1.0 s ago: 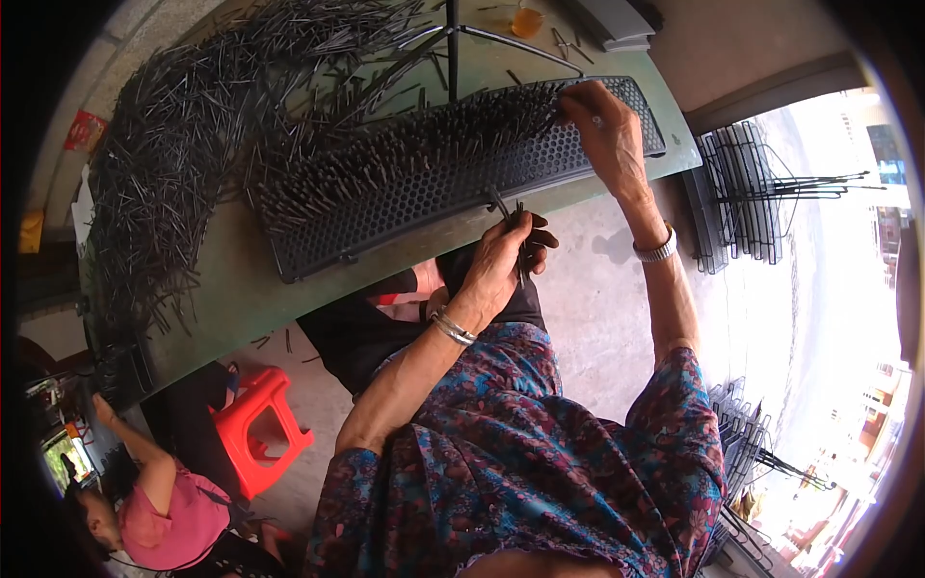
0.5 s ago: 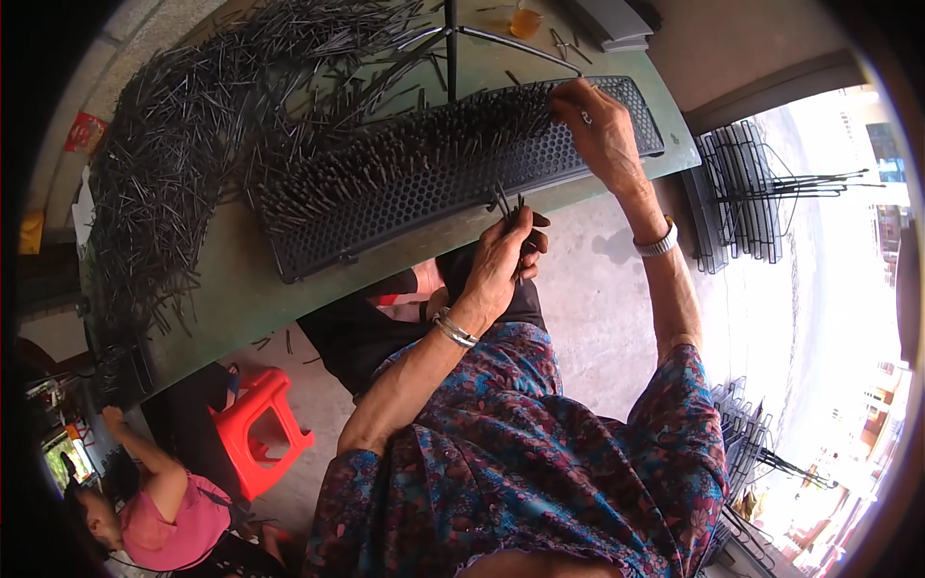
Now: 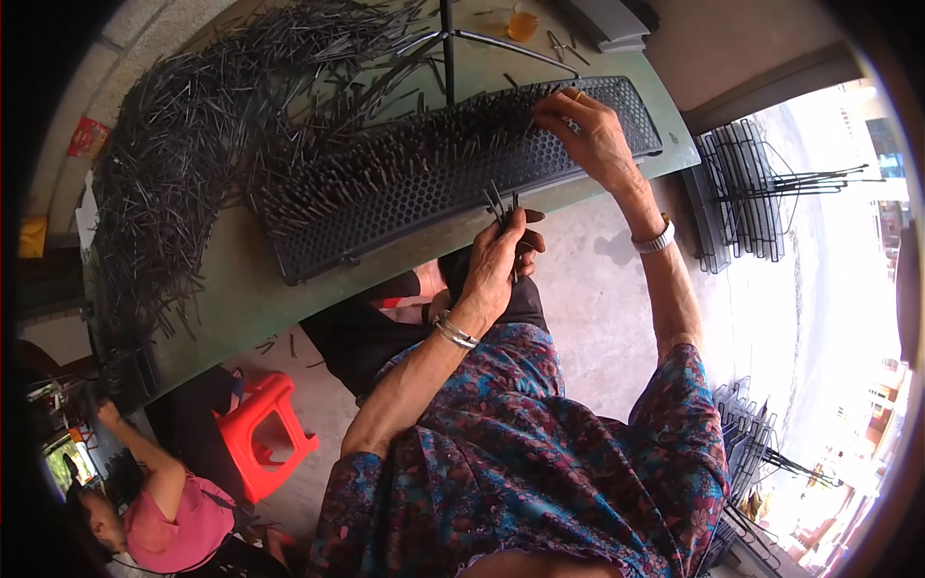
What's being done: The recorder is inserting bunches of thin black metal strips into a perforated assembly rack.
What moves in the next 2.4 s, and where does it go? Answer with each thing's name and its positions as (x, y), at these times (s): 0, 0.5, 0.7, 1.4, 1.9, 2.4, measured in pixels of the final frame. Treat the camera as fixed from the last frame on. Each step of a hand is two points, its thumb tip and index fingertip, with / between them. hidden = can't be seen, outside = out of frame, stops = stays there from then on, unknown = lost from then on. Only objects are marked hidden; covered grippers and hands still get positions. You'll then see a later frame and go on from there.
bunch of thin black metal strips: (507, 223) (510, 220) (507, 218) (508, 216) (503, 210) (499, 199)
left hand: (521, 210)/(539, 222) (518, 209)/(538, 218) (517, 208)/(537, 216) (519, 206)/(538, 214) (516, 206)/(532, 208) (510, 196)/(524, 202)

